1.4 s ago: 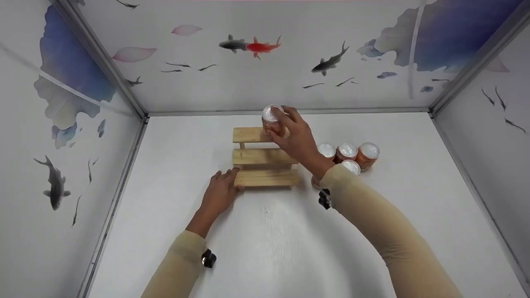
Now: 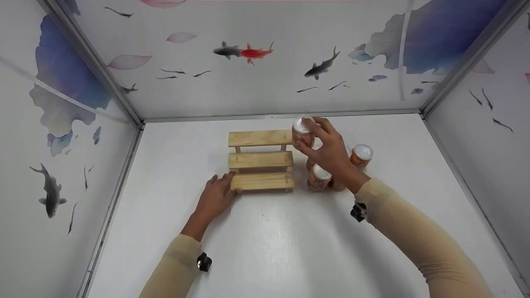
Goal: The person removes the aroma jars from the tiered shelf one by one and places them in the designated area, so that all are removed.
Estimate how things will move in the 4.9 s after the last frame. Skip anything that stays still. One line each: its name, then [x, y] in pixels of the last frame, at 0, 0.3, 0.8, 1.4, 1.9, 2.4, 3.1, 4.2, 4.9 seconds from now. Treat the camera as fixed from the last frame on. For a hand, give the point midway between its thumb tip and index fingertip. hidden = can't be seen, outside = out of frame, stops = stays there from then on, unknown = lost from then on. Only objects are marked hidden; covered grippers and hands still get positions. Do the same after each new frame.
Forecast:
orange aroma jar with silver lid: [303, 132] [312, 136] [328, 140] [345, 146] [355, 151] [365, 155] [373, 161] [366, 174] [365, 175]
right hand: [303, 133] [312, 135] [328, 140] [345, 145] [356, 149] [366, 154] [374, 160] [367, 172] [365, 173]

